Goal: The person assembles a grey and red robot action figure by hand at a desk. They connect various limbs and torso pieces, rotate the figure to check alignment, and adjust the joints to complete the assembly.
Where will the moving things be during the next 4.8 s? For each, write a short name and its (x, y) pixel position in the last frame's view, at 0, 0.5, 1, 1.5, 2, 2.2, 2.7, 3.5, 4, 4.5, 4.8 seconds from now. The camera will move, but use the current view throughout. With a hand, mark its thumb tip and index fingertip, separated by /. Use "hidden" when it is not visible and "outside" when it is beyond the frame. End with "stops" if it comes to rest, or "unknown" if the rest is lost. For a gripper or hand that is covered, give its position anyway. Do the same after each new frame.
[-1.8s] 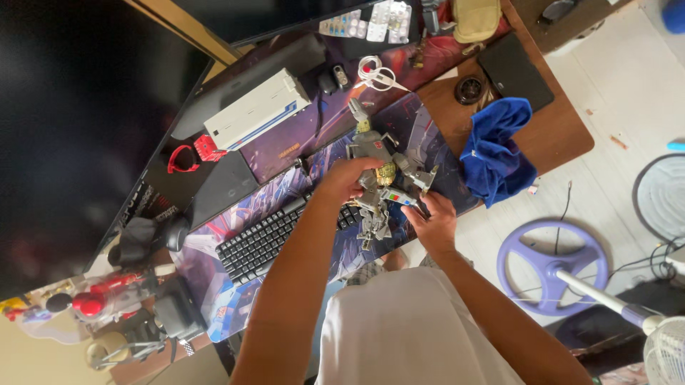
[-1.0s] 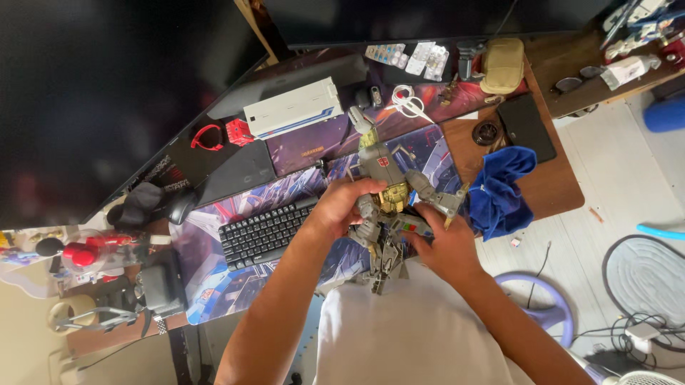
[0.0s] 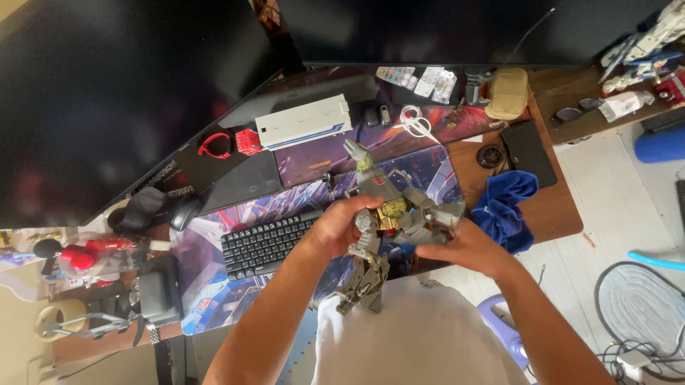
grey figure limb with gold claws: (437, 209) (434, 217) (445, 214) (441, 202) (443, 219) (448, 227) (457, 211) (448, 203) (444, 191) (458, 205) (458, 205)
left hand: (378, 201)/(389, 204) (375, 203)/(384, 206) (385, 201)/(388, 201) (381, 193)/(385, 200) (383, 200)/(388, 207) (383, 204)/(388, 204) (380, 196)/(392, 203) (378, 193)/(388, 202) (373, 185)/(380, 202) (373, 195)/(386, 203) (370, 198)/(384, 207)
right hand: (417, 253)/(412, 225) (405, 259)/(414, 216) (405, 251)/(411, 228) (406, 242)/(411, 231) (404, 251)/(413, 225) (406, 255)/(413, 229) (405, 247)/(406, 223) (410, 247)/(411, 229) (409, 239)/(409, 235) (411, 247)/(404, 242) (414, 250)/(404, 243)

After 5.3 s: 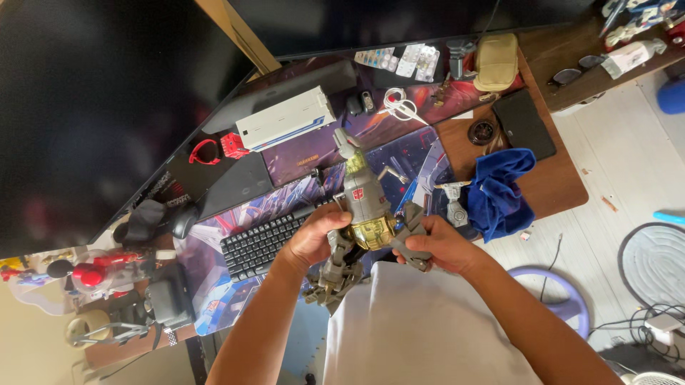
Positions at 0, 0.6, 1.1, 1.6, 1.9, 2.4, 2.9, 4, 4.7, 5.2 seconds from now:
grey robot dinosaur action figure: (371, 227) (369, 221) (370, 199) (378, 196) (380, 201) (380, 209) (393, 208) (402, 217) (401, 204) (413, 210)
grey figure limb with gold claws: (455, 202) (455, 202) (455, 202) (455, 202) (455, 202) (438, 195) (417, 188) (432, 205) (416, 184) (415, 181)
left hand: (347, 216)/(368, 208) (345, 202)/(364, 206) (340, 188)/(363, 197) (353, 181)/(376, 187) (357, 185)/(378, 190) (364, 195)/(376, 201) (376, 201)/(382, 190) (398, 232)/(376, 193) (350, 196)/(356, 210) (388, 282)/(373, 243)
right hand: (410, 244)/(398, 238) (419, 221)/(396, 232) (420, 198)/(393, 209) (407, 206)/(395, 191) (412, 216)/(404, 199) (432, 214)/(448, 209) (440, 195)/(431, 183) (440, 240)/(433, 212) (414, 208)/(420, 192) (404, 259)/(403, 250)

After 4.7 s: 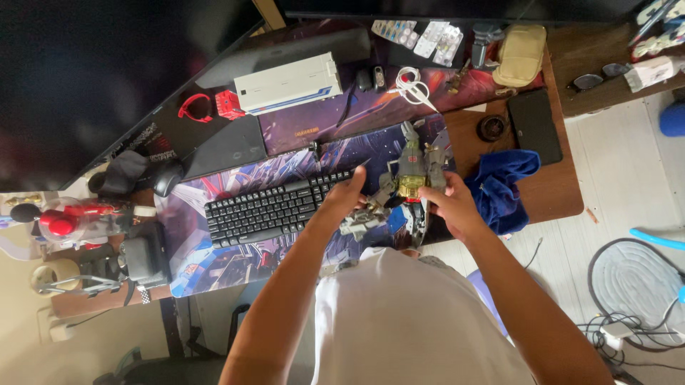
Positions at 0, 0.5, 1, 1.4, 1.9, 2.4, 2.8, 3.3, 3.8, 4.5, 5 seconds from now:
grey robot dinosaur action figure: (410, 185) (422, 193) (419, 199) (418, 201) (429, 202) (440, 204) stops
grey figure limb with gold claws: (436, 169) (442, 167) (437, 168) (435, 174) (448, 184) (457, 171) (453, 171) (450, 170) stops
left hand: (358, 169)/(361, 185) (385, 263)/(375, 222) (381, 254)/(378, 246) (390, 260)/(391, 238) (412, 242)/(411, 223) (464, 178)/(442, 186) (409, 246)/(408, 227) (411, 266)/(405, 251) (418, 275)/(400, 261) (412, 269)/(405, 259) (415, 276)/(417, 260)
right hand: (423, 191)/(431, 175) (404, 241)/(404, 232) (397, 259)/(430, 227) (420, 241)/(425, 242) (421, 246)/(419, 238) (425, 244)/(428, 236) (428, 243)/(428, 233) (433, 244)/(442, 243) (453, 236)/(452, 234) (453, 233)/(447, 224) (449, 245)/(448, 234)

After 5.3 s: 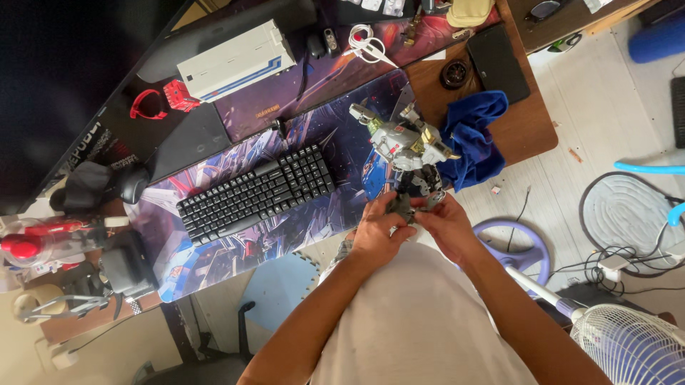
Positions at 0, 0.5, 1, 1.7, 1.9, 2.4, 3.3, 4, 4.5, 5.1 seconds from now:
left hand: (410, 233)/(404, 226) (404, 227)/(385, 204) (391, 225)/(386, 204) (407, 244)/(405, 216) (405, 243)/(407, 222) (419, 245)/(411, 230) (427, 243)/(411, 232) (415, 242)/(410, 221) (422, 247)/(414, 221) (406, 230)/(401, 206)
right hand: (418, 214)/(419, 197) (428, 220)/(430, 207) (407, 264)/(415, 225) (434, 212)/(428, 192) (431, 197)/(426, 182) (449, 191)/(439, 183) (432, 191)/(421, 187) (437, 186)/(409, 188) (424, 181)/(400, 191) (420, 173)/(395, 180)

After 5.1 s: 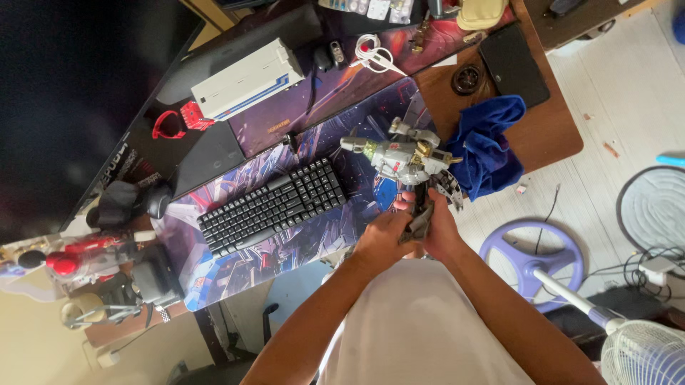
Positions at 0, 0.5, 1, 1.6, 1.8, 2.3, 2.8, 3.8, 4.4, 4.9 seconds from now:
grey robot dinosaur action figure: (410, 169) (409, 176) (410, 177) (413, 179) (415, 179) (422, 182) (420, 188) (414, 198) (438, 203) (412, 201)
grey figure limb with gold claws: (413, 133) (403, 140) (407, 144) (424, 150) (431, 150) (433, 150) (432, 155) (422, 163) hidden hidden
left hand: (416, 245)/(410, 221) (410, 213)/(408, 195) (398, 222)/(395, 196) (400, 225)/(398, 200) (401, 215)/(398, 191) (401, 206)/(402, 206) (399, 212)/(404, 210) (393, 218)/(398, 212) (412, 224)/(417, 190) (392, 165)/(397, 166)
right hand: (430, 186)/(404, 194) (444, 187)/(416, 194) (451, 203)/(439, 201) (429, 210)/(415, 212) (432, 214)/(421, 221) (435, 230)/(431, 219) (426, 231)/(433, 224) (419, 242)/(428, 216) (454, 212)/(452, 190) (481, 136)/(430, 141)

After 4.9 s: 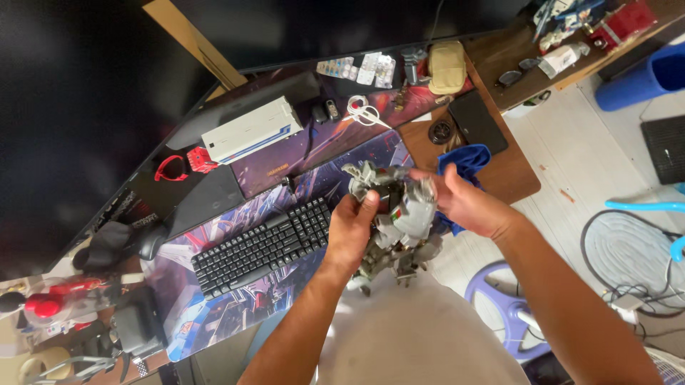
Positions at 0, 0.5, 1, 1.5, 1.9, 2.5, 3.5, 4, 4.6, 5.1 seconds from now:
grey robot dinosaur action figure: (396, 225) (387, 216) (388, 210) (394, 190) (402, 185) (402, 188) (392, 170) (369, 190) (384, 226) (375, 238)
left hand: (377, 193)/(380, 196) (367, 193)/(357, 179) (343, 180)/(358, 165) (374, 204)/(363, 164) (378, 204)/(366, 153) (354, 171)/(361, 134) (375, 223)/(358, 192) (373, 223)/(350, 184) (365, 222)/(362, 196) (357, 229)/(357, 212)
right hand: (447, 165)/(407, 174) (394, 217)/(396, 186) (401, 204)/(411, 180) (391, 202)/(390, 177) (404, 205)/(419, 174) (405, 245)/(416, 173) (386, 210)/(416, 169) (399, 242)/(402, 221) (424, 183)/(393, 185) (390, 196)/(374, 197)

